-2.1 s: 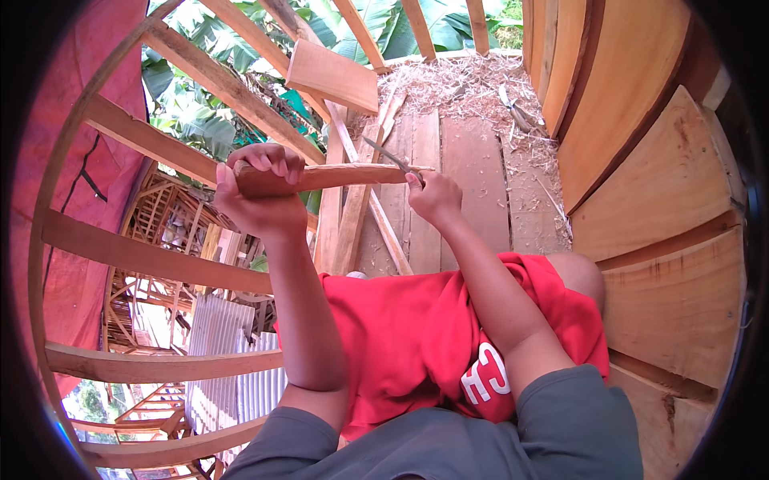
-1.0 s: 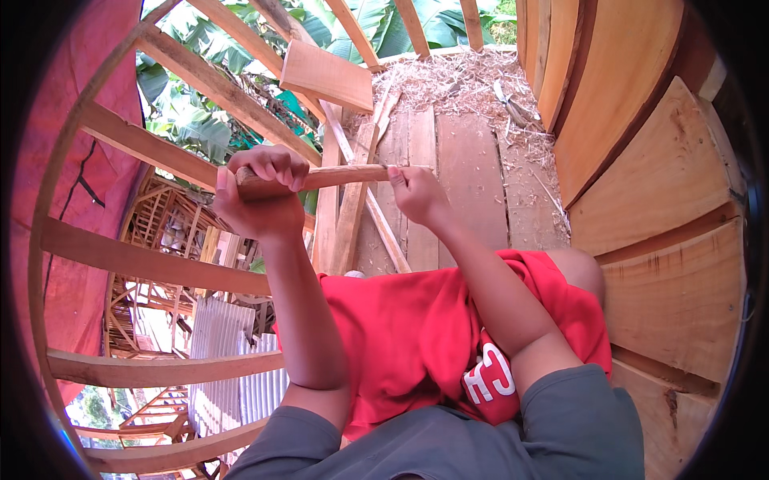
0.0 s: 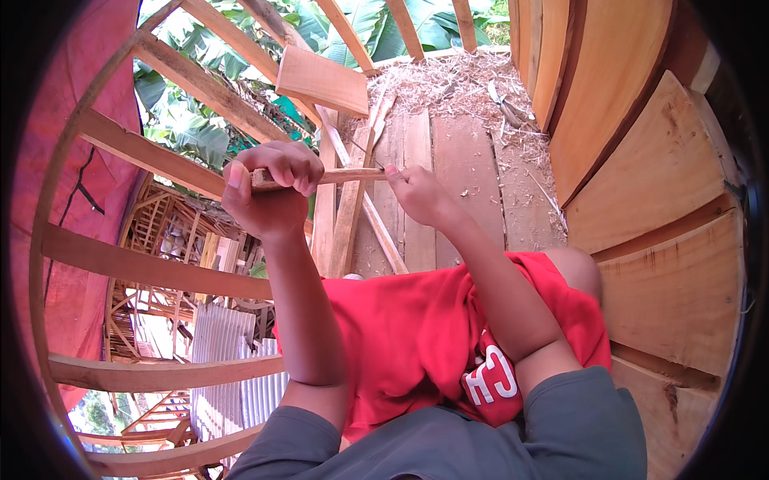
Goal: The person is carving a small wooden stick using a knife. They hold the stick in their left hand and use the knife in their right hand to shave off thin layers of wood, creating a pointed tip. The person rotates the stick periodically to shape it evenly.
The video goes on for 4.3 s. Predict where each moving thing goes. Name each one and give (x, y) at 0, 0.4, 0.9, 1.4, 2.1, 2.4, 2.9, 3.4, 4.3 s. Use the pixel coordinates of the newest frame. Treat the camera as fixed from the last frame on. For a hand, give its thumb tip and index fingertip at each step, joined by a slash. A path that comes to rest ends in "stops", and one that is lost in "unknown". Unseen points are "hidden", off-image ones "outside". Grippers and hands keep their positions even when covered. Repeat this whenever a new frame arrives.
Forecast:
tapered wooden stick: (336, 175) (345, 172) (343, 173) (338, 173) (332, 174) (316, 174) (297, 166) (292, 176) (285, 190)
thin-bladed carving knife: (381, 166) (403, 165) (405, 167) (387, 166) (403, 167) (400, 164) (390, 161) (349, 172) (380, 174)
left hand: (228, 171)/(279, 186) (225, 165)/(275, 184) (229, 167)/(280, 184) (223, 165)/(272, 186) (212, 182)/(263, 191) (217, 192)/(265, 188) (209, 198)/(253, 181) (203, 197)/(240, 183) (225, 179)/(280, 177)
right hand: (396, 171)/(401, 195) (412, 172)/(421, 203) (415, 174)/(422, 202) (398, 172)/(407, 195) (412, 176)/(420, 199) (404, 173)/(418, 202) (400, 174)/(414, 202) (365, 179)/(389, 207) (395, 172)/(403, 197)

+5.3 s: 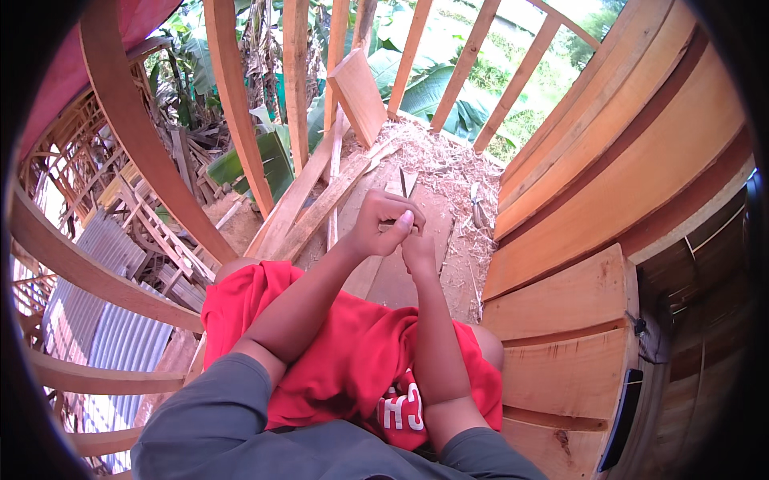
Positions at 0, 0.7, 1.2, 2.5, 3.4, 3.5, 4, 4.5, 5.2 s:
tapered wooden stick: (394, 218) (378, 210) (383, 228) (404, 212) (401, 213) stops
thin-bladed carving knife: (404, 190) (391, 212) (391, 226) (377, 230) (374, 232) (389, 228) (393, 226) (393, 222) (412, 221)
left hand: (410, 212)/(415, 225) (351, 167)/(370, 191) (338, 200)/(360, 229) (366, 237)/(367, 255) (356, 231)/(365, 252) (357, 236)/(365, 257) (357, 236)/(361, 254) (343, 225)/(355, 247) (351, 241)/(358, 260)
right hand: (411, 222)/(405, 233) (409, 218)/(393, 241) (410, 228)/(403, 247) (402, 232)/(395, 258) (412, 228)/(406, 252) (413, 226)/(407, 251) (414, 223)/(407, 246) (414, 220)/(408, 244) (430, 223)/(425, 246)

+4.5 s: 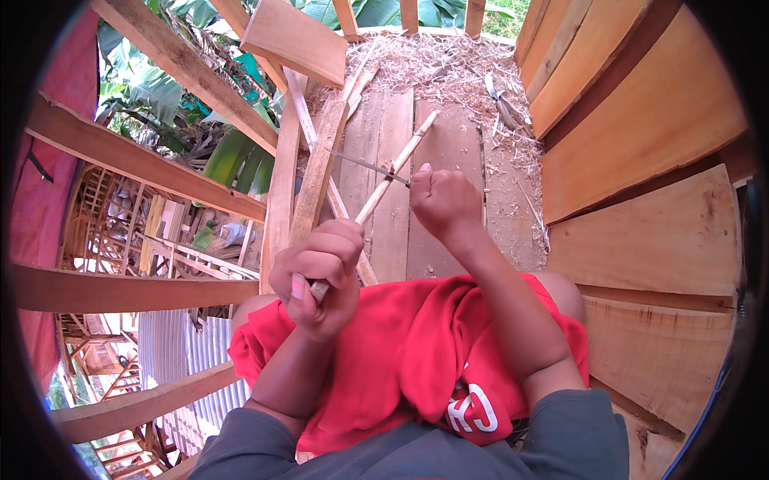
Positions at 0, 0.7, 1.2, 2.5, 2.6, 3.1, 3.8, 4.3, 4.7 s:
tapered wooden stick: (374, 202) (378, 213) (360, 214) (365, 221) (359, 219) (353, 210) (354, 221) (321, 179) (343, 178)
thin-bladed carving knife: (396, 178) (425, 161) (418, 163) (415, 169) (389, 194) (400, 186) (390, 174) (388, 143) (394, 140)
left hand: (287, 284)/(333, 284) (307, 311)/(343, 308) (280, 309)/(319, 307) (307, 314)/(338, 319) (298, 307)/(339, 307) (293, 287)/(334, 292) (291, 280)/(336, 280) (235, 140)/(326, 165) (238, 137)/(323, 169)
right hand: (424, 165)/(430, 198) (449, 157)/(455, 186) (442, 161)/(444, 190) (430, 167)/(439, 195) (411, 183)/(424, 215) (419, 177)/(427, 208) (415, 163)/(425, 185) (405, 160)/(408, 173) (402, 160)/(409, 181)

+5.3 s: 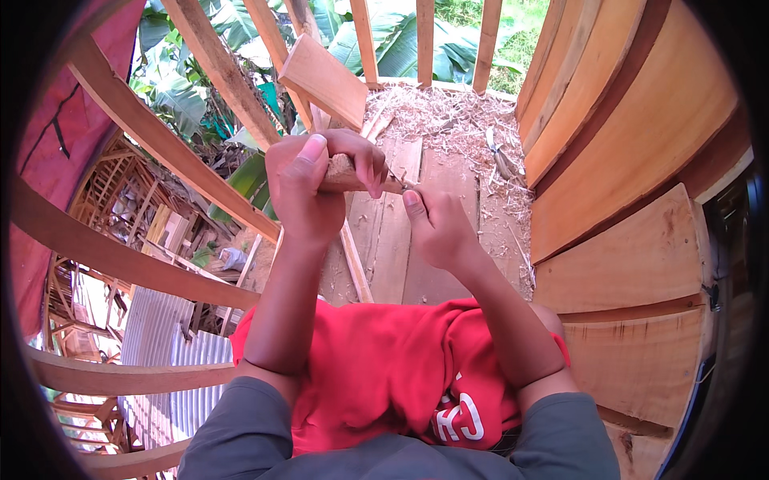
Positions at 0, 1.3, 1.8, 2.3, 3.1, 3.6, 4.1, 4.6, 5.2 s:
tapered wooden stick: (359, 179) (350, 173) (338, 162) (341, 163) (337, 160) (327, 160) stops
thin-bladed carving knife: (401, 184) (404, 188) (390, 176) (415, 181) (410, 175) (431, 168) (404, 171) (412, 179) (406, 173)
left hand: (308, 138)/(364, 173) (296, 131)/(347, 170) (268, 124)/(316, 137) (274, 127)/(324, 144) (261, 125)/(311, 143) (262, 126)/(311, 141) (270, 125)/(322, 141) (273, 125)/(325, 144) (267, 126)/(314, 140)

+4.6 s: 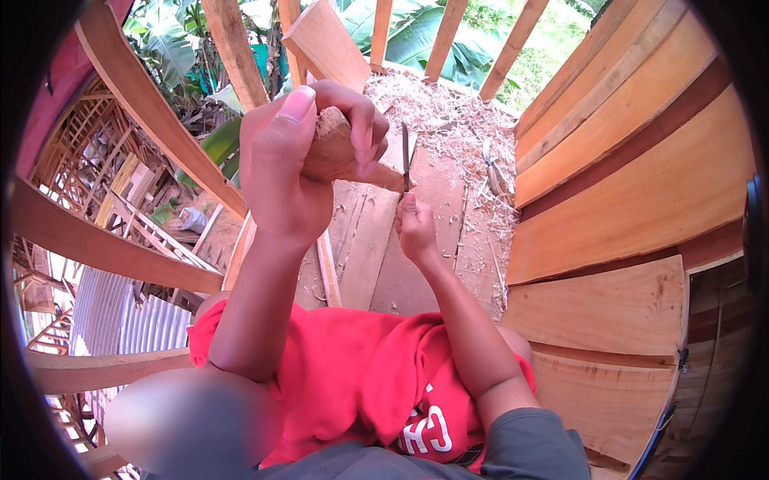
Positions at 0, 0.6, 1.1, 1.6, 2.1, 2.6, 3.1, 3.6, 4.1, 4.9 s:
left hand: (287, 100)/(350, 139) (276, 98)/(334, 131) (264, 95)/(323, 130) (242, 88)/(304, 117) (245, 98)/(312, 108) (248, 94)/(315, 103) (248, 96)/(318, 112) (244, 96)/(317, 109) (243, 94)/(311, 111) (239, 91)/(309, 104)
right hand: (412, 192)/(407, 217) (408, 189)/(405, 212) (412, 185)/(405, 204) (405, 181)/(399, 205) stops

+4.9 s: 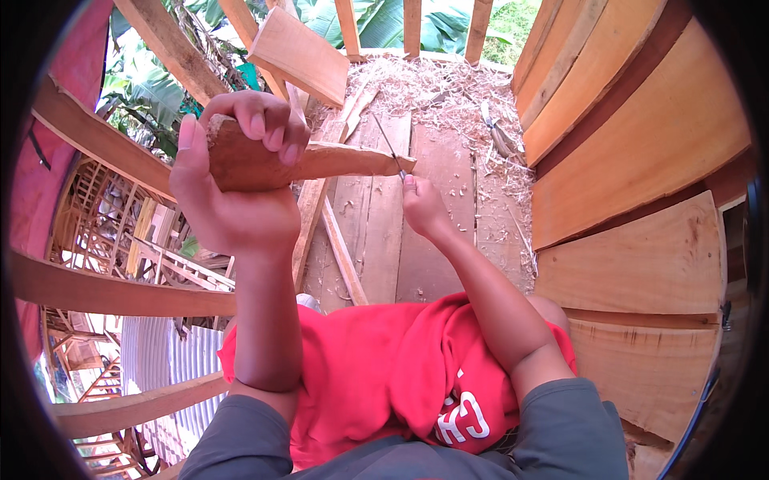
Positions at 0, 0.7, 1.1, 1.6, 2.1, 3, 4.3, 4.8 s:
tapered wooden stick: (314, 160) (316, 162) (331, 166) (347, 174) (324, 166) (336, 169) (325, 166) (338, 163)
thin-bladed carving knife: (398, 166) (382, 158) (391, 159) (391, 161) (371, 165) (383, 156) (374, 158) (372, 161)
left hand: (175, 136)/(242, 124) (173, 141)/(241, 136) (182, 150)/(260, 161) (192, 158)/(279, 186) (167, 144)/(236, 156) (179, 148)/(259, 166) (170, 142)/(239, 155) (172, 140)/(241, 150)
right hand: (404, 171)/(404, 194) (399, 169)/(404, 194) (398, 167)/(405, 203) (404, 168)/(409, 204) (394, 168)/(404, 205) (395, 164)/(406, 199) (389, 167)/(397, 202) (385, 169)/(392, 202)

